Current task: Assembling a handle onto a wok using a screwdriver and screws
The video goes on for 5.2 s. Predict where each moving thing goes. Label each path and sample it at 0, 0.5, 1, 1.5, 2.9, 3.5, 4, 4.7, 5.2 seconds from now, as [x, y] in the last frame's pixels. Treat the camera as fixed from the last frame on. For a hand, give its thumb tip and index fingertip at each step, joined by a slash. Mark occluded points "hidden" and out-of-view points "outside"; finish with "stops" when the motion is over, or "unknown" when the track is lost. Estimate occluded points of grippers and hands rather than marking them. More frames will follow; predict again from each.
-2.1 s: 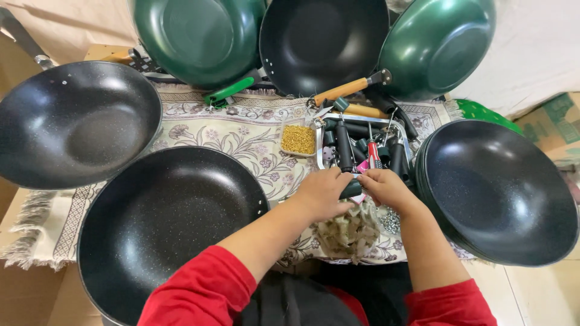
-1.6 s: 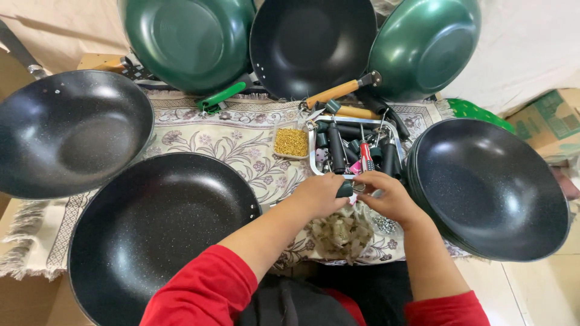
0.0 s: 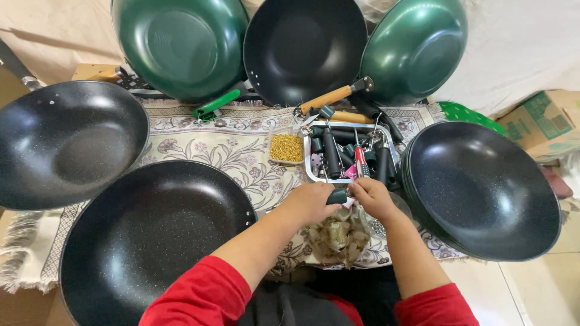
left hand: [339, 205]/[332, 190] [335, 201]/[329, 186] [336, 205]/[329, 190] [335, 206]/[330, 191] [316, 214]/[312, 199] [331, 212]/[323, 195] [324, 209]/[319, 195] stops
right hand: [351, 183]/[350, 193] [349, 194]/[349, 180] [348, 192]/[347, 188] [348, 187]/[350, 201] [347, 188]/[352, 202] [347, 186]/[351, 202] [347, 197]/[345, 183] [344, 185]/[351, 201] [348, 201]/[345, 188]

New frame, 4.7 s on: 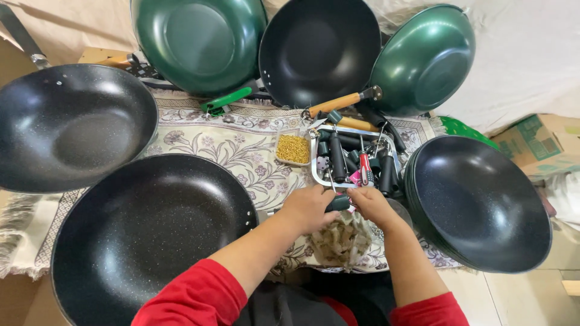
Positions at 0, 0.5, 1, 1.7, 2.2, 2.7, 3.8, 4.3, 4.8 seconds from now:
right hand: [350, 190]/[356, 205] [355, 205]/[353, 192] [351, 194]/[353, 203] [353, 199]/[350, 192] [352, 199]/[354, 208] [351, 209]/[348, 195] [352, 205]/[352, 190] [355, 206]/[352, 193] [354, 200]/[351, 200]

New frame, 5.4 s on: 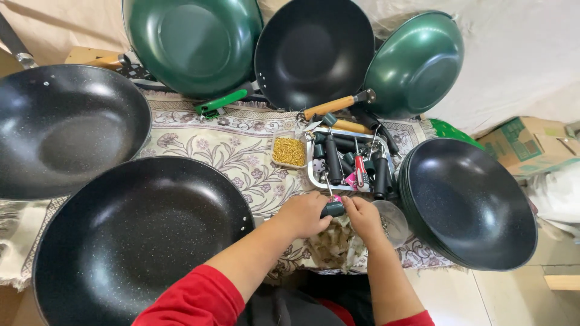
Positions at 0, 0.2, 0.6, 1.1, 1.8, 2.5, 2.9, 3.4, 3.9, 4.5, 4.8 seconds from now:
left hand: [329, 218]/[324, 205] [328, 216]/[324, 205] [330, 219]/[323, 206] [329, 222]/[324, 207] [331, 225]/[324, 209] [328, 220]/[322, 206] [328, 219]/[321, 205] [328, 221]/[323, 206] [279, 231]/[277, 208] [272, 231]/[262, 216] [274, 232]/[265, 214]
right hand: [345, 199]/[345, 209] [351, 212]/[352, 198] [347, 211]/[343, 203] [346, 213]/[343, 208] [346, 207]/[349, 220] [345, 211]/[345, 198] [345, 208]/[343, 199] [347, 208]/[342, 205] stops

